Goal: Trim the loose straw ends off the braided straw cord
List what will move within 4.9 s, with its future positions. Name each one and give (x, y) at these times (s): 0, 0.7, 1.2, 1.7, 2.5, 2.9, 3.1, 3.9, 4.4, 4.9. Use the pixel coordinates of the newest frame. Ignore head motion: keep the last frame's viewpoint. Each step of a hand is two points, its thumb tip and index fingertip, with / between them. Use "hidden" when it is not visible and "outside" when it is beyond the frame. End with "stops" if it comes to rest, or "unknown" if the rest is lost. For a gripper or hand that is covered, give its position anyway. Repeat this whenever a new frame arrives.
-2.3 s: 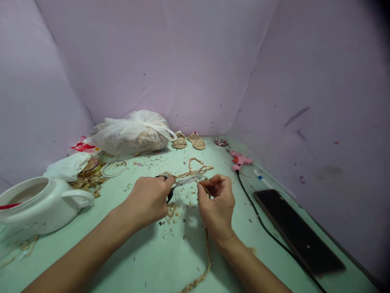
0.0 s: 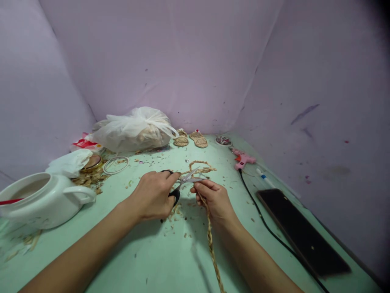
black-handled scissors: (182, 181) (183, 181) (182, 183) (171, 167) (185, 181) stops
braided straw cord: (204, 200) (204, 201) (204, 202) (204, 201) (188, 212) (191, 210) (193, 202) (206, 202) stops
left hand: (172, 194)/(181, 178) (171, 195)/(181, 174) (168, 199)/(181, 185) (174, 181)/(176, 171) (191, 200)/(187, 184) (190, 201)/(188, 186) (193, 198)/(188, 184) (170, 196)/(185, 178) (171, 197)/(185, 178) (168, 194)/(183, 176)
right hand: (194, 183)/(193, 183) (195, 183)/(191, 186) (194, 185)/(192, 190) (193, 183)/(192, 183) (194, 183)/(198, 169) (187, 193)/(195, 167) (189, 190)/(197, 166) (195, 184)/(201, 166) (195, 187)/(200, 168) (195, 187)/(201, 169)

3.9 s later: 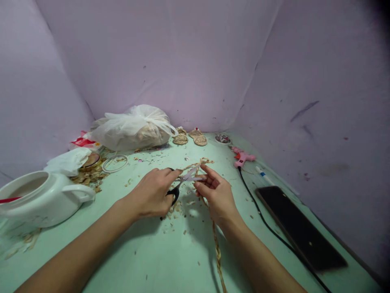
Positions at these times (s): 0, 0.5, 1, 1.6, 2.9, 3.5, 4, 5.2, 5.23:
black-handled scissors: (181, 181) (183, 181) (181, 180) (181, 175) (182, 178) (179, 175) (164, 162) (173, 168) (174, 168)
braided straw cord: (205, 199) (206, 201) (206, 201) (206, 200) (205, 201) (205, 201) (163, 206) (194, 197) (194, 197)
left hand: (170, 193)/(184, 176) (170, 195)/(184, 176) (167, 192)/(182, 174) (171, 188)/(183, 183) (170, 191)/(181, 172) (173, 187)/(183, 181) (158, 159)/(167, 157) (180, 180)/(177, 172) (180, 181)/(177, 172)
right hand: (194, 182)/(200, 164) (194, 185)/(199, 166) (194, 185)/(200, 166) (198, 181)/(205, 171) (196, 182)/(200, 167) (196, 180)/(201, 167) (170, 217)/(161, 197) (188, 182)/(185, 181) (189, 181)/(185, 181)

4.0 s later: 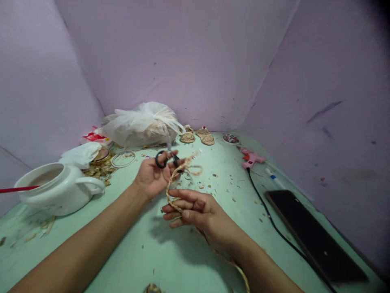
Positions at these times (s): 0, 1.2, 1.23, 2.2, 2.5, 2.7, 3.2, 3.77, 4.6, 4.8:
black-handled scissors: (172, 160) (182, 166) (182, 166) (185, 168) (181, 165) (177, 164) (176, 164) (180, 167) (176, 164) (177, 164)
braided straw cord: (172, 203) (202, 196) (202, 196) (212, 199) (200, 201) (197, 207) (195, 209) (195, 207) (191, 206) (192, 208)
left hand: (167, 156)/(175, 154) (188, 179)/(185, 170) (188, 179)/(185, 170) (183, 182)/(187, 173) (191, 174)/(186, 166) (188, 176)/(182, 165) (183, 176)/(179, 166) (191, 178)/(183, 167) (192, 176)/(180, 164) (194, 178)/(181, 164)
right hand: (180, 215)/(170, 194) (197, 180)/(193, 180) (197, 180)/(193, 179) (203, 178)/(204, 173) (192, 186)/(194, 181) (186, 193)/(189, 188) (185, 196)/(184, 197) (185, 194)/(189, 201) (186, 191)/(182, 198) (185, 192)/(188, 199)

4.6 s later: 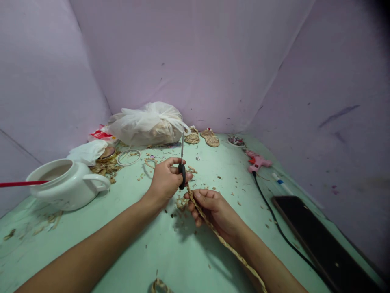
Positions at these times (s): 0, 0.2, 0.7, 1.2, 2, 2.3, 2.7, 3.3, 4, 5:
black-handled scissors: (182, 164) (183, 165) (183, 163) (179, 160) (178, 157) (176, 161) (195, 181) (193, 180) (186, 165) (168, 160)
braided straw cord: (197, 207) (198, 209) (199, 207) (195, 207) (196, 204) (201, 200) (216, 201) (216, 204) (216, 202) (191, 199)
left hand: (199, 177)/(186, 164) (200, 179)/(187, 165) (198, 175)/(187, 164) (193, 172)/(184, 161) (187, 173)/(183, 157) (184, 171)/(179, 162) (183, 193)/(193, 184) (182, 192)/(193, 178) (187, 180)/(191, 173) (179, 168)/(171, 155)
right hand: (192, 192)/(188, 198) (191, 193)/(193, 200) (193, 193)/(195, 199) (187, 201)/(193, 204) (191, 193)/(181, 200) (194, 189)/(192, 189) (206, 181)/(206, 180) (203, 185)/(202, 179) (204, 183)/(205, 180) (189, 202)/(191, 200)

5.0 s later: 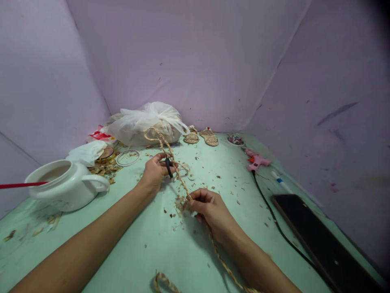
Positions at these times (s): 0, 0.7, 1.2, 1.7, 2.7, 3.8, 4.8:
black-handled scissors: (167, 160) (173, 159) (144, 152) (191, 183) (194, 182) (195, 178) (197, 178)
braided straw cord: (190, 199) (198, 190) (206, 184) (211, 194) (216, 201) stops
left hand: (178, 167)/(170, 155) (182, 169)/(178, 167) (151, 157)/(147, 163) (179, 194)/(184, 190) (182, 196)/(187, 193) (186, 193)/(187, 182) (188, 191)/(194, 185)
right hand: (188, 202)/(189, 200) (194, 187)/(194, 190) (204, 183)/(204, 181) (203, 183)/(206, 181) (205, 181)/(207, 179) (209, 179)/(210, 180) (209, 179)/(210, 175)

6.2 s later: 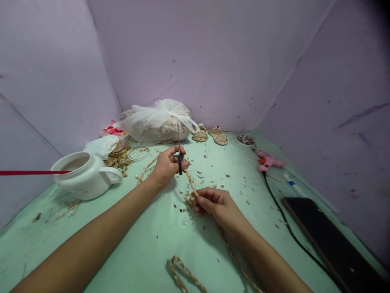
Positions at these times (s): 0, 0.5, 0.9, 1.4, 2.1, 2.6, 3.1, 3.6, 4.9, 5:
black-handled scissors: (180, 154) (190, 157) (187, 154) (196, 163) (200, 176) (198, 174) (190, 159) (202, 176) (183, 156) (183, 157)
braided straw cord: (196, 195) (202, 189) (201, 203) (221, 190) (223, 191) (222, 192) (221, 193) (223, 193) (214, 180) (212, 182)
left hand: (191, 165)/(185, 156) (200, 170)/(193, 160) (200, 171)/(193, 159) (193, 178)/(197, 168) (191, 187)/(203, 168) (188, 182)/(200, 167) (191, 172)/(195, 162) (193, 189)/(203, 172) (196, 165)/(188, 157) (196, 166)/(189, 159)
right hand: (195, 196)/(194, 201) (199, 191)/(200, 196) (200, 197)/(194, 202) (217, 178)/(215, 178) (220, 178)/(215, 171) (218, 179)/(215, 173) (218, 179)/(214, 173) (219, 179)/(216, 174) (214, 180)/(213, 170) (213, 180)/(211, 173)

